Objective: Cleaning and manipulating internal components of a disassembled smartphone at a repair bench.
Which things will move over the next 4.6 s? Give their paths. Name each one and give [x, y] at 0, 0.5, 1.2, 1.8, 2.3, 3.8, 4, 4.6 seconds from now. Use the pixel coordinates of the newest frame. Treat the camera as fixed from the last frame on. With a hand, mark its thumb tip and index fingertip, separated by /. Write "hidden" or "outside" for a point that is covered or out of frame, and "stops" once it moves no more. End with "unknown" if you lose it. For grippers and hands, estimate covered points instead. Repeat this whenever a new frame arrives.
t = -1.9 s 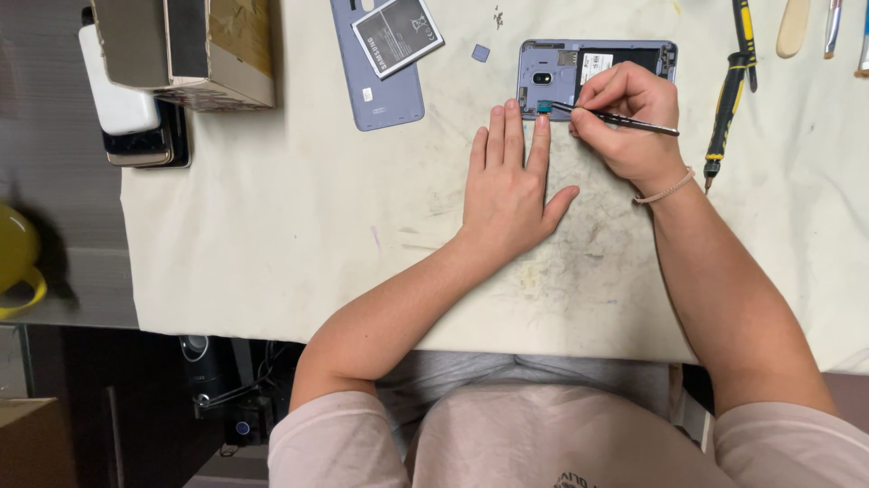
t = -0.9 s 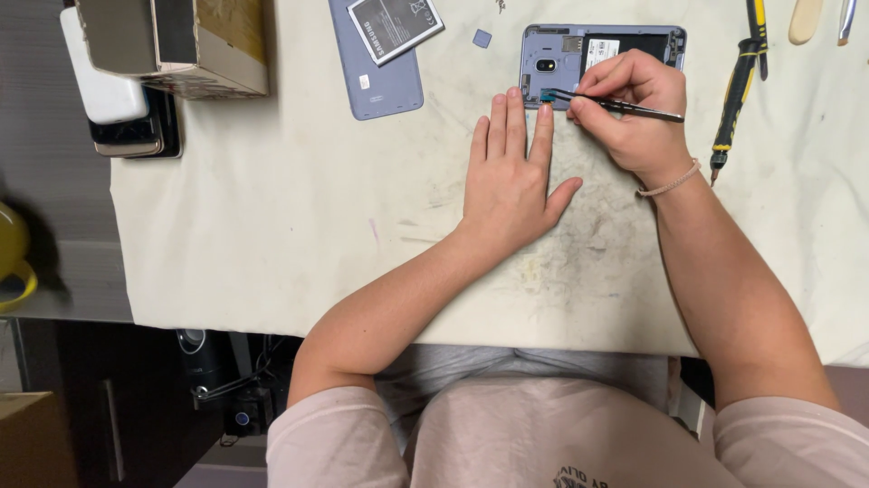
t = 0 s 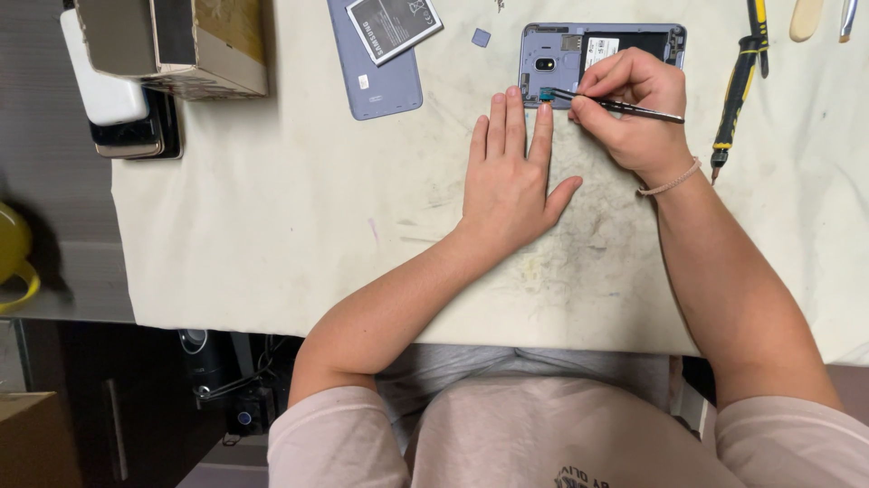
black tweezers: [619, 106] [621, 108] [618, 108] [617, 107] [619, 109] [636, 81] [634, 85] [621, 110]
left hand: [579, 179]/[545, 104] [579, 179]/[544, 105] [578, 180]/[545, 105] [579, 179]/[545, 105] [578, 180]/[545, 105] [539, 104]/[537, 105] stops
right hand: [574, 99]/[596, 98] [575, 100]/[597, 101] [574, 99]/[595, 100] [574, 98]/[596, 100] [576, 99]/[596, 99] [605, 52]/[609, 39] [595, 62]/[607, 37] [568, 104]/[588, 103]

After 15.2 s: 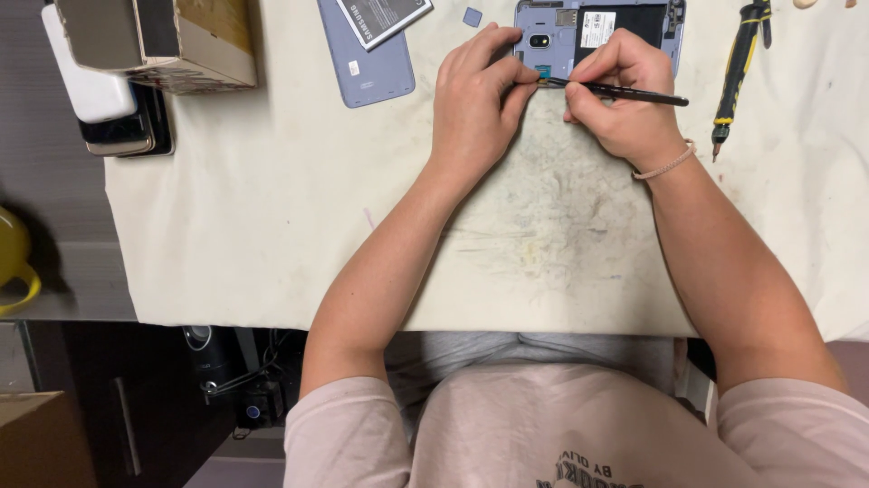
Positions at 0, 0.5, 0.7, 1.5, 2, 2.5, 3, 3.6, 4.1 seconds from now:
black tweezers: [616, 91] [616, 91] [615, 92] [618, 92] [618, 92] [631, 86] [860, 103] [866, 177] hidden
left hand: [532, 83]/[532, 84] [532, 82]/[532, 83] [531, 84]/[532, 84] [531, 83]/[531, 83] [530, 84]/[531, 83] [531, 86]/[531, 85] [534, 88]/[534, 56] [566, 127]/[541, 58] [576, 153]/[565, 86]
right hand: [568, 83]/[589, 81] [570, 81]/[590, 78] [569, 83]/[590, 79] [573, 84]/[591, 80] [574, 85]/[591, 80] [587, 58]/[610, 53] outside [832, 159]/[862, 217] outside

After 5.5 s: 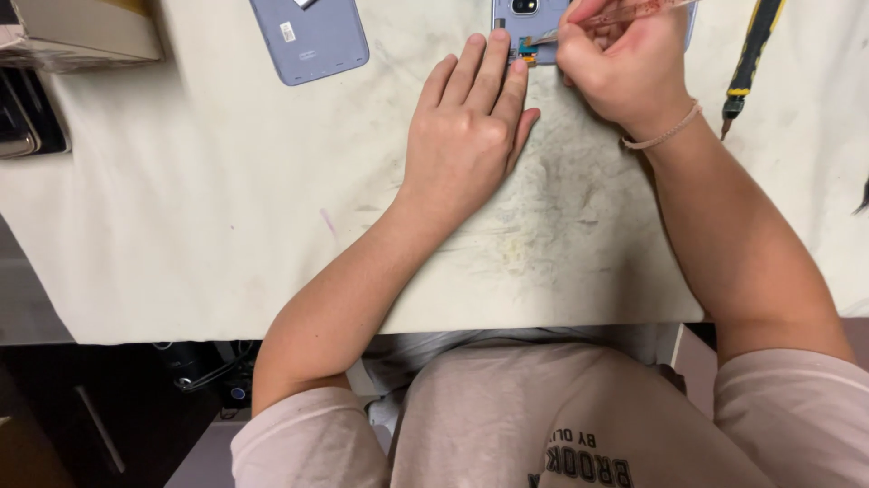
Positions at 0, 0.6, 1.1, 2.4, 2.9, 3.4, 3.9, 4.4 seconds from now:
left hand: [536, 105]/[520, 61] [536, 104]/[519, 58] [530, 99]/[525, 57] [534, 113]/[527, 61] [533, 113]/[528, 60] [533, 113]/[526, 61] [532, 112]/[526, 62] [521, 66]/[518, 60]
right hand: [568, 23]/[569, 31] [559, 37]/[571, 37] [555, 39]/[570, 39] [562, 25]/[576, 30] [564, 30]/[575, 32] [569, 33]/[578, 33] [574, 31]/[586, 30] [572, 38]/[578, 37]

